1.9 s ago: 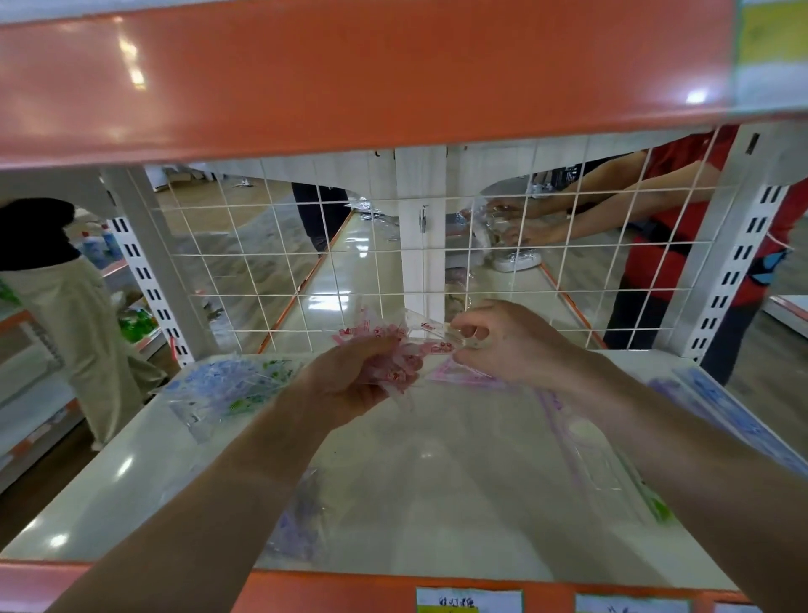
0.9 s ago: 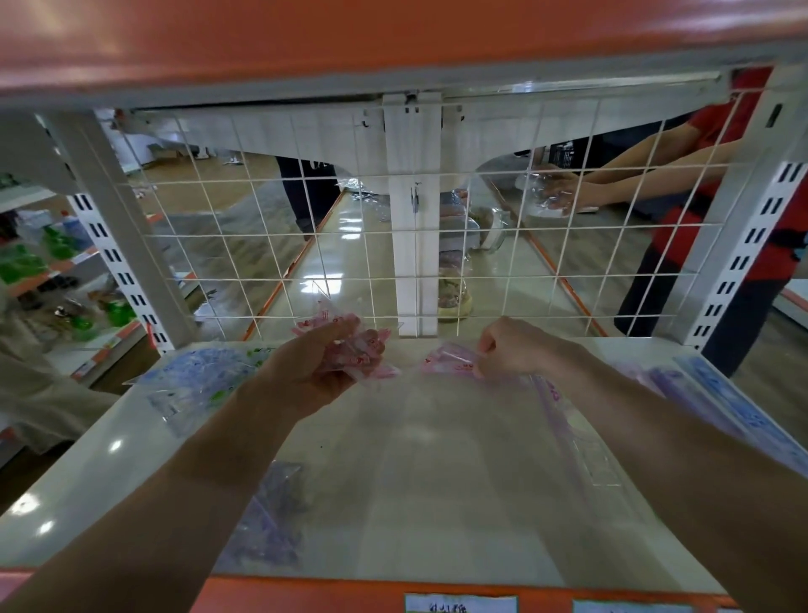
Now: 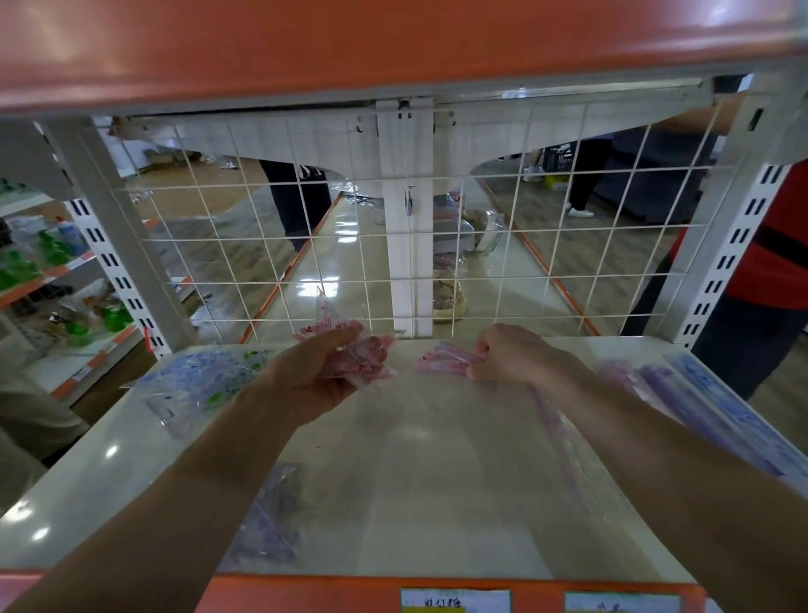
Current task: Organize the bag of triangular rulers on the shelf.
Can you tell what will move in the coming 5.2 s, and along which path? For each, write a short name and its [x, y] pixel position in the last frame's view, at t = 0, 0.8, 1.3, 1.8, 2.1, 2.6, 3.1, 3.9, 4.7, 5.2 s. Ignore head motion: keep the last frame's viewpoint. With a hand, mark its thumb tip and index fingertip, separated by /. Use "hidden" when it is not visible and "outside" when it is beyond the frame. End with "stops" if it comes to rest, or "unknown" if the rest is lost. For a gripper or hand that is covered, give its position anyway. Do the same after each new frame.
bunch of pink-patterned triangular rulers: [352, 353] [366, 351] [390, 361] [345, 362] [354, 367] [282, 355] [243, 377] [270, 374] [326, 366] [370, 367]
pink-patterned triangular ruler: hidden hidden [416, 322] [420, 334] [418, 311] [388, 328] [350, 356] [352, 363] hidden hidden
pink-patterned triangular ruler: hidden hidden hidden hidden hidden hidden hidden hidden [370, 343] [417, 363]
left hand: [370, 332]/[364, 334] [390, 326]/[393, 332] [422, 352]/[430, 337] [370, 349]/[372, 338] [383, 349]/[393, 349] [300, 336]/[321, 334] [264, 358]/[271, 354] [292, 357]/[294, 352] [350, 358]/[354, 343] [399, 351]/[412, 348]
right hand: [471, 366]/[484, 365] [448, 313]/[455, 330] [433, 319]/[431, 326] [454, 313]/[454, 310] [459, 305]/[462, 298] [430, 331]/[431, 329] [379, 354]/[380, 352] [386, 350]/[391, 360] [388, 328]/[388, 328] [389, 337]/[396, 338]

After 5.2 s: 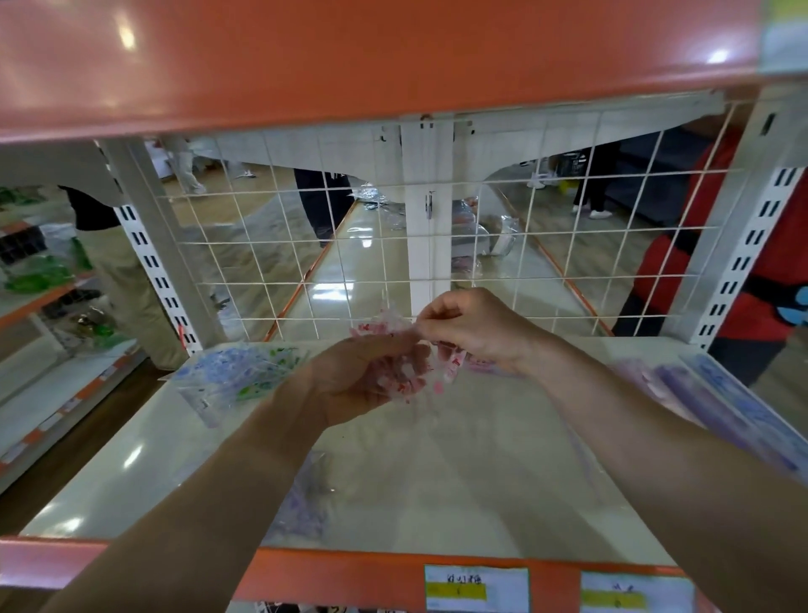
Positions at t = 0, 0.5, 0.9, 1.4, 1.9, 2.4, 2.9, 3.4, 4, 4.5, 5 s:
bunch of pink-patterned triangular rulers: [394, 359] [381, 355] [360, 356] [317, 350] [260, 374] [281, 367] [265, 376] [270, 378] [412, 380] [424, 387] [420, 390]
pink-patterned triangular ruler: [438, 356] [449, 348] [429, 328] [385, 318] [355, 326] [367, 287] [362, 344] [361, 361] stops
left hand: [422, 344]/[433, 342] [402, 343]/[411, 332] [383, 332]/[386, 331] [341, 328]/[345, 322] [282, 347]/[280, 351] [301, 348]/[303, 349] [280, 355]/[289, 352] [285, 355]/[297, 353] [425, 358]/[429, 359] [443, 384]/[449, 383] [425, 375]/[440, 371]
right hand: [412, 331]/[417, 333] [439, 331]/[429, 327] [429, 313]/[421, 304] [379, 344]/[378, 293] [358, 349]/[351, 291] [369, 278]/[320, 287] [348, 361]/[376, 348] [368, 360]/[377, 346] [434, 368]/[428, 373] [452, 373]/[443, 376] [437, 375]/[441, 360]

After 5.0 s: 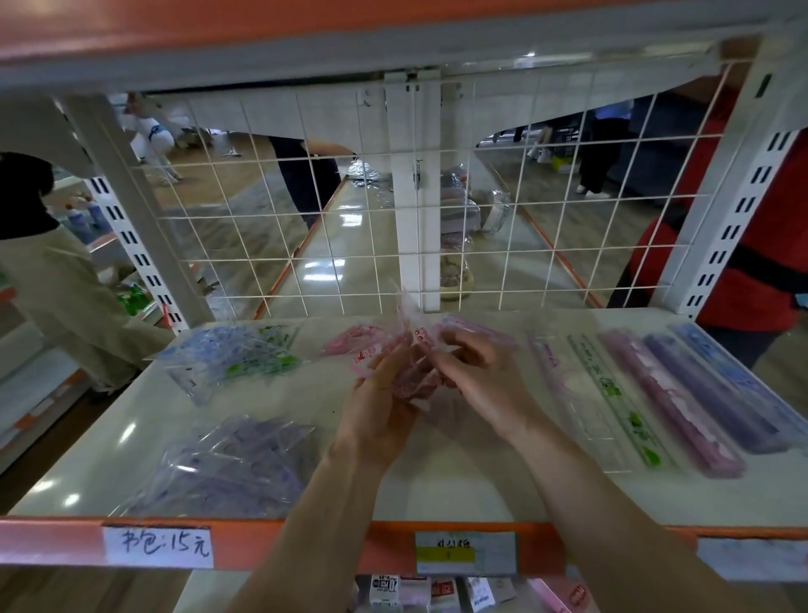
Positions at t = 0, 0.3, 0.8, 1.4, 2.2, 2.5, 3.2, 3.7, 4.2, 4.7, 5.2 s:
bunch of pink-patterned triangular rulers: [409, 363] [405, 360] [407, 363] [392, 363] [375, 356] [378, 355] [404, 371] [398, 366] [379, 361] [349, 327] hidden
pink-patterned triangular ruler: hidden hidden [440, 336] [439, 337] [456, 317] [460, 329] hidden hidden hidden hidden hidden
clear pink triangular ruler: hidden hidden hidden hidden hidden hidden [433, 330] [438, 323] [438, 328] [393, 277] [410, 293]
left hand: [414, 348]/[429, 344] [404, 344]/[414, 337] [423, 356]/[433, 349] [398, 342]/[403, 337] [388, 338]/[391, 332] [392, 339]/[395, 333] [434, 348]/[439, 345] [428, 347]/[429, 348] [378, 326]/[403, 333] [365, 313]/[368, 310] [375, 317]/[382, 308]
right hand: [426, 348]/[430, 334] [434, 340]/[423, 354] [428, 359]/[430, 366] [466, 325]/[475, 312] [486, 325]/[489, 311] [485, 332]/[486, 319] [432, 305]/[429, 307] [457, 309]/[427, 296] [435, 329]/[428, 333] [405, 279]/[403, 284] [399, 297]/[384, 276]

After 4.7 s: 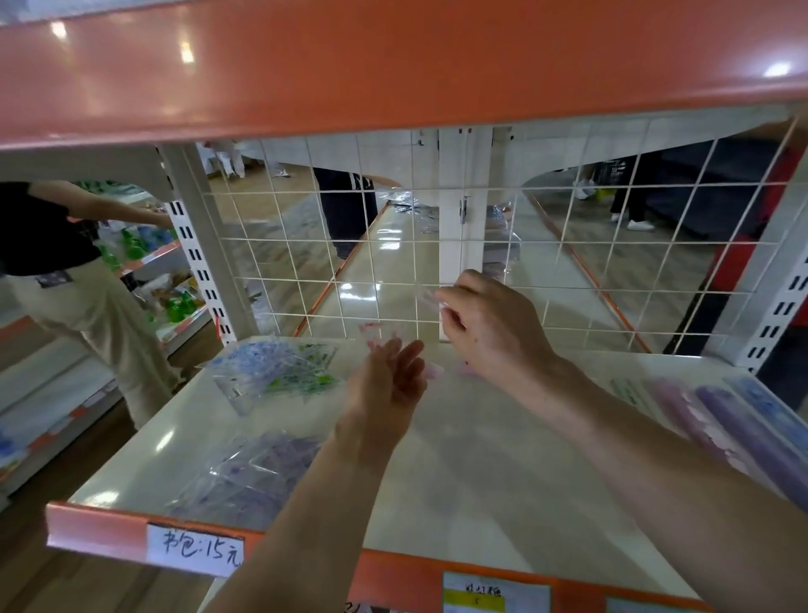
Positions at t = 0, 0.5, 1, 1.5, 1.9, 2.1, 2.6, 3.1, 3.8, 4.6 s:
clear pink triangular ruler: [434, 307] [449, 324] [409, 341] [405, 357] [394, 363] [409, 367] stops
pink-patterned triangular ruler: hidden [398, 312] [372, 312] [337, 316] [331, 311] [358, 296] [466, 309] [507, 349] [513, 331] [510, 334]
left hand: [406, 341]/[409, 338] [415, 346]/[422, 337] [388, 331]/[391, 332] [348, 334]/[344, 334] [350, 327]/[346, 328] [372, 319]/[374, 320] [465, 325]/[465, 327] [485, 333]/[489, 329] [486, 336]/[489, 331] [454, 328]/[457, 323]
right hand: [447, 312]/[445, 316] [441, 328]/[427, 306] [398, 346]/[404, 319] [407, 356]/[414, 349] [406, 363]/[423, 363] [404, 328]/[403, 339] [479, 323]/[473, 328] [537, 335]/[525, 339] [529, 349]/[531, 320] [529, 345]/[536, 321]

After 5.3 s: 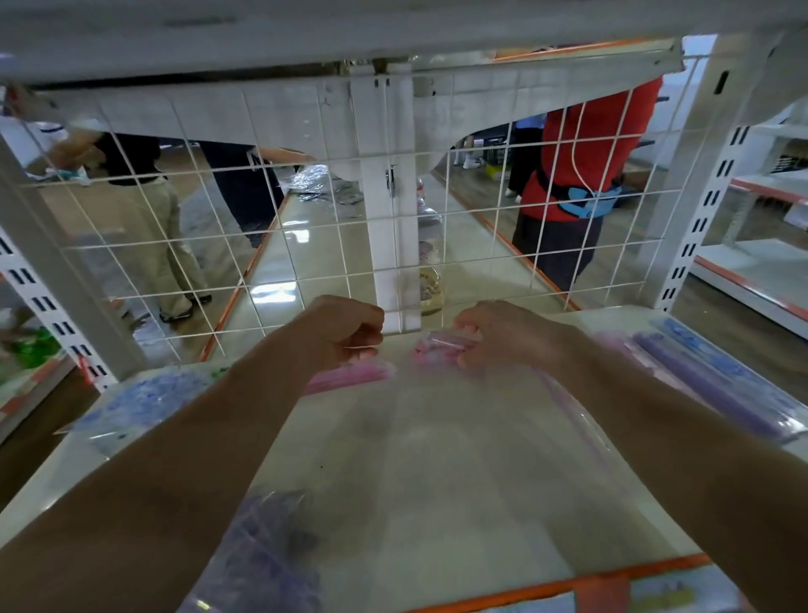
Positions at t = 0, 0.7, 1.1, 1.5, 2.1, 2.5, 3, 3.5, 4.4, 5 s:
pink-patterned triangular ruler: [444, 344] [451, 352] [455, 357] stops
bunch of purple triangular rulers: [256, 561] [256, 561] [256, 561] [221, 551] [228, 449] [266, 471] [324, 380] [302, 408] [338, 430] [318, 432]
clear purple triangular ruler: hidden hidden hidden hidden hidden hidden hidden hidden [371, 396] [473, 397]
left hand: [382, 328]/[382, 324] [314, 386]/[319, 379] [201, 481]/[207, 456] [159, 580]/[141, 502] [196, 489]/[179, 447] [221, 502]/[206, 427] [295, 404]/[345, 369] [314, 403]/[358, 401] [317, 408]/[343, 405] [320, 404]/[350, 404]
right hand: [459, 359]/[455, 338] [372, 399]/[364, 381] [203, 574]/[231, 471] outside/[264, 525] [244, 490]/[245, 441] [279, 505]/[266, 466] [354, 387]/[347, 365] [344, 410]/[348, 388] [374, 409]/[369, 374] [501, 399]/[522, 405]

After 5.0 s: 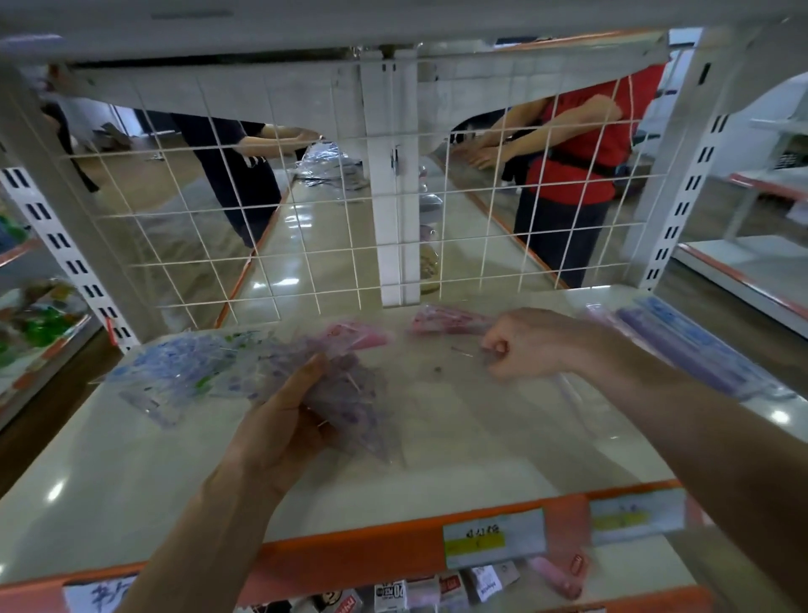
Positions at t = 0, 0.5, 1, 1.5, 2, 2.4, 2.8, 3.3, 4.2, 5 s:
bunch of purple triangular rulers: [324, 387] [328, 389] [329, 392] [335, 389] [341, 393] [328, 394] [326, 393] [325, 390] [324, 395] [318, 392]
clear purple triangular ruler: hidden hidden [347, 347] [393, 351] [427, 385] [420, 418] [423, 391] [370, 348] [390, 347] [448, 357]
left hand: [328, 356]/[354, 359] [333, 360]/[357, 362] [345, 369]/[357, 363] [343, 367]/[357, 360] [350, 369]/[365, 352] [325, 358]/[341, 352] [327, 363]/[342, 354] stops
right hand: [491, 361]/[509, 365] [464, 356]/[466, 366] [360, 349]/[360, 351] [397, 358]/[386, 333] [417, 356]/[401, 327] [421, 437]/[444, 413] [432, 400]/[444, 407] [419, 354]/[415, 364] [400, 362]/[390, 330] [465, 367]/[456, 353]

